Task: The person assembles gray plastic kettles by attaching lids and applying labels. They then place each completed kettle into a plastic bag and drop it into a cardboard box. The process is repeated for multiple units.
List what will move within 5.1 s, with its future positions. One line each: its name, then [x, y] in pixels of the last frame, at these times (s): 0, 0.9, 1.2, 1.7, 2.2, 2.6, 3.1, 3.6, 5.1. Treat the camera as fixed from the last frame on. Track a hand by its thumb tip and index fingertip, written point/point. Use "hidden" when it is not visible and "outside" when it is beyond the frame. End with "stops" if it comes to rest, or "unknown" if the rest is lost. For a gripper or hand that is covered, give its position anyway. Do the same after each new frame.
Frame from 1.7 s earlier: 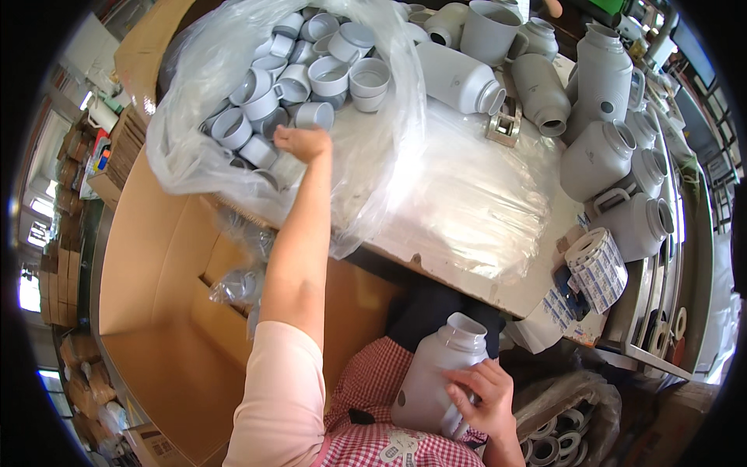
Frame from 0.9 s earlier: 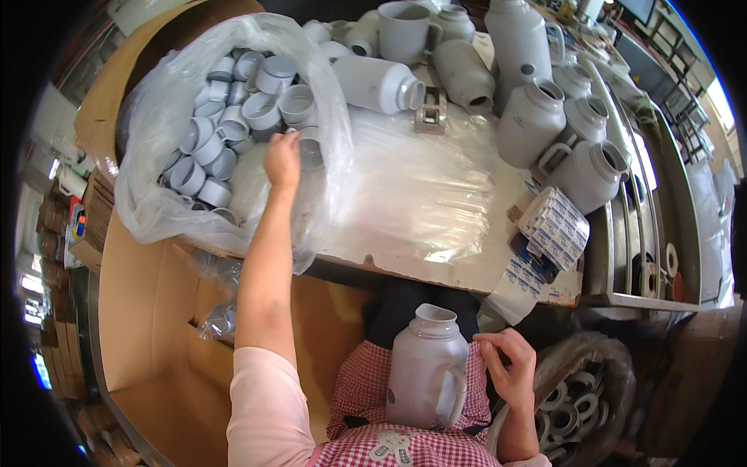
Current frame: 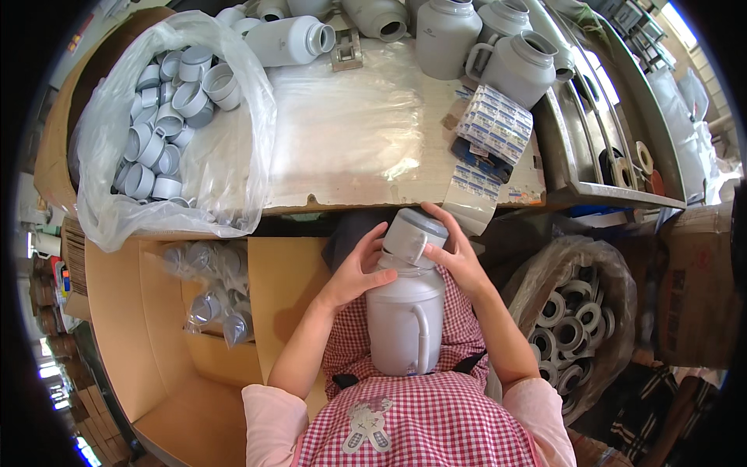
gray plastic kettle body: [405, 318] [409, 327] [402, 320] [402, 310] [402, 310] [402, 310] [402, 310] [402, 310] [184, 307]
gray cup-shaped lid: [414, 237] [408, 262] [396, 255] [391, 239] [391, 239] [391, 239] [391, 239] [391, 239] [175, 307]
clear plastic bag: hidden hidden hidden [334, 125] [343, 135] [325, 120] [385, 182] [407, 288] [176, 306]
left hand: [395, 274]/[384, 226] [390, 264]/[394, 243] [379, 242]/[384, 238] [313, 197]/[328, 197] [321, 162]/[326, 169] [316, 139]/[321, 147] [339, 246]/[341, 259] [371, 370]/[379, 366] [190, 307]/[187, 303]
right hand: [424, 247]/[428, 205] [424, 263]/[421, 242] [402, 209]/[398, 209] [333, 150]/[336, 150] [387, 114]/[382, 124] [329, 130]/[328, 124] [453, 192]/[451, 236] [459, 385]/[454, 383] [481, 274]/[481, 286]

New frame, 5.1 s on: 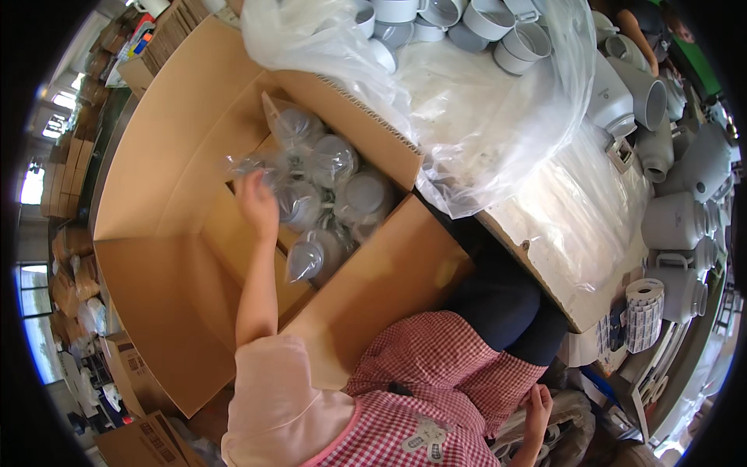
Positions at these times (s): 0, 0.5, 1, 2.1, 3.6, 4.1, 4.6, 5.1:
gray plastic kettle body: [677, 293] [677, 293] [677, 293] [535, 365] [538, 380] [538, 380] [528, 382] [526, 382]
roll of blue and white labels: [644, 314] [644, 314] [644, 314] [644, 314] [646, 278] [648, 299] stops
small blue and white label: hidden hidden hidden hidden hidden hidden [578, 350] [557, 380]
left hand: [263, 182]/[262, 174] [317, 232]/[334, 237] [257, 217]/[261, 212] [554, 278]/[526, 296] [561, 343]/[560, 341] [599, 324]/[584, 325] [537, 351]/[521, 340] [527, 362]/[527, 354]
right hand: [537, 383]/[529, 391] [539, 379]/[531, 388] [631, 374]/[626, 374] [583, 365]/[588, 365] [607, 310]/[623, 296] [600, 354]/[597, 360] [574, 362]/[582, 359] [561, 387]/[563, 385]

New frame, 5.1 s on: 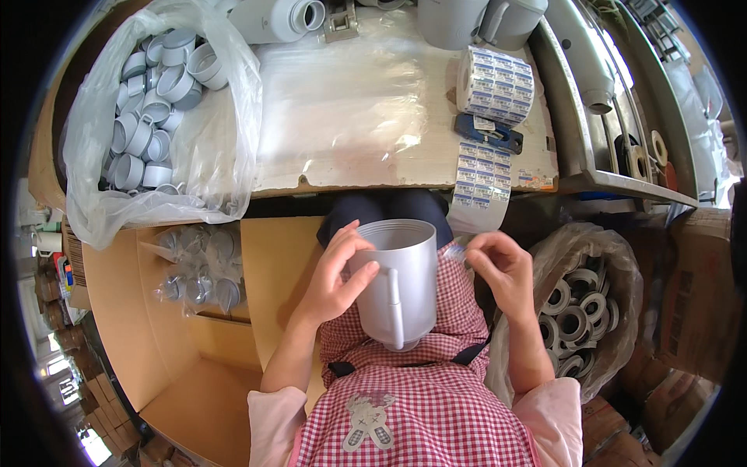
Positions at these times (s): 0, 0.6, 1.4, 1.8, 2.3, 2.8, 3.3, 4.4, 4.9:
gray plastic kettle body: [396, 284] [390, 285] [395, 280] [407, 309] [409, 302] [349, 294] [358, 281] [366, 285] [377, 279]
small blue and white label: [454, 251] [395, 262] [432, 304] [446, 320] [453, 320] [415, 281] [418, 245] hidden hidden
gray ring-shaped kettle base: hidden hidden hidden hidden [565, 302] [455, 260] [433, 291] hidden hidden
gray cup-shaped lid: [205, 63] [205, 63] [205, 63] [205, 63] [205, 63] [205, 63] [205, 63] [205, 63] [220, 93]
left hand: [375, 267]/[371, 259] [382, 266]/[377, 259] [345, 292]/[344, 243] [356, 281]/[348, 227] [373, 255]/[369, 238] [262, 266]/[271, 249] [276, 248]/[297, 243] [214, 86]/[212, 78] [182, 104]/[198, 98]
right hand: [468, 254]/[469, 250] [410, 261]/[413, 255] [428, 223]/[418, 234] [543, 287]/[544, 283] [567, 309]/[572, 303] [444, 281]/[476, 226] [421, 336]/[450, 239] [375, 287]/[369, 263] [431, 236]/[423, 206]

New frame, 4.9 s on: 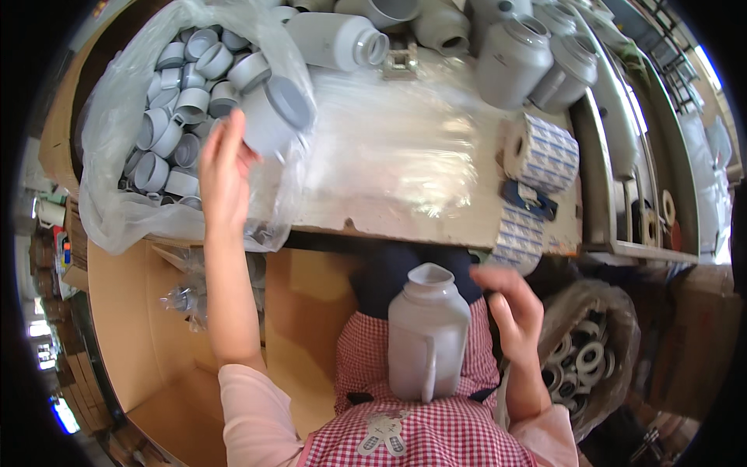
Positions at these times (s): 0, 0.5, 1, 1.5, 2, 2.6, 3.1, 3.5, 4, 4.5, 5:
gray plastic kettle body: [427, 336] [434, 352] [429, 359] [427, 349] [427, 349] [427, 349] [427, 349] [451, 356] [239, 385] [250, 355] [250, 356]
gray cup-shaped lid: [277, 116] [445, 265] [436, 297] [432, 283] [432, 283] [432, 283] [432, 283] [449, 293] [217, 383] [245, 360] [247, 360]
clear plastic bag: hidden hidden hidden [396, 155] [382, 159] [411, 202] [423, 335] [463, 320] [224, 391] [247, 356] [249, 358]
left hand: [233, 119]/[250, 115] [396, 251]/[415, 237] [407, 284]/[426, 276] [383, 250]/[399, 251] [369, 231]/[355, 225] [354, 220]/[360, 233] [375, 408]/[374, 406] [429, 380]/[440, 372] [226, 361]/[223, 364] [245, 322]/[243, 323] [245, 323]/[244, 325]
right hand: [481, 302]/[477, 274] [460, 255]/[454, 233] [444, 293]/[444, 268] [370, 185]/[378, 177] [411, 126]/[403, 139] [464, 197]/[464, 222] [459, 405]/[456, 399] [494, 397]/[495, 395] [499, 309]/[500, 314] [490, 332]/[492, 331] [518, 309]/[518, 308]

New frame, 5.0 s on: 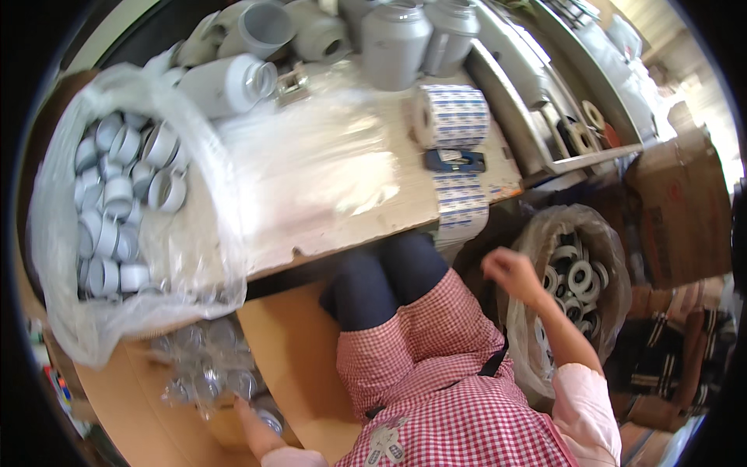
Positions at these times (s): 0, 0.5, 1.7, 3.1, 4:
gray plastic kettle body: [524, 75] [524, 75] [380, 310] [390, 323] [410, 319]
small blue and white label: hidden hidden hidden [470, 207] [423, 300]
left hand: [248, 391]/[248, 393] [228, 400]/[229, 400] [304, 279]/[343, 300] [363, 294]/[368, 306] [407, 310]/[399, 302]
right hand: [489, 265]/[489, 264] [520, 102]/[544, 101] [470, 290]/[464, 291] [479, 212]/[479, 201] [435, 292]/[432, 288]

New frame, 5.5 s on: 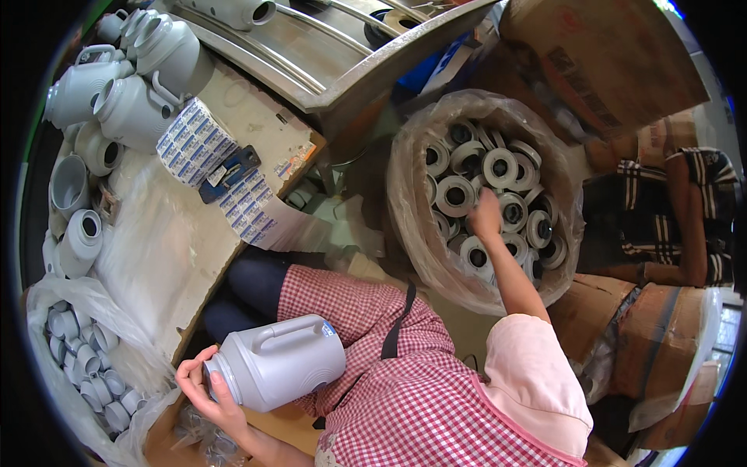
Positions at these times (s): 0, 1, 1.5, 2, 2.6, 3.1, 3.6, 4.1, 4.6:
gray plastic kettle body: [278, 364] [253, 378] [244, 376] [240, 375] [247, 379] [219, 365] [245, 377] [227, 385] [290, 394]
small blue and white label: [328, 330] [263, 328] [248, 322] [287, 373] [265, 367] [276, 342] hidden hidden hidden
gray ring-shaped kettle base: [479, 198] [313, 308] [279, 342] [286, 347] [274, 378] [272, 326] hidden hidden hidden
gray cup-shaped lid: [105, 336] [105, 336] [105, 336] [105, 336] [105, 336] [105, 336] [105, 336] [187, 351] [249, 379]
left hand: [213, 373]/[195, 355] [205, 413]/[208, 411] [205, 396]/[215, 388] [198, 390]/[198, 373] [211, 372]/[218, 354] [181, 370]/[180, 358] [134, 328]/[117, 322] [145, 331]/[155, 320] [206, 307]/[223, 299]
right hand: [473, 202]/[481, 188] [339, 332]/[318, 300] [306, 386]/[261, 298] [315, 389]/[262, 303] [319, 404]/[238, 374] [273, 295]/[251, 236] [252, 373]/[233, 350] [225, 360]/[187, 325] [293, 383]/[225, 386]

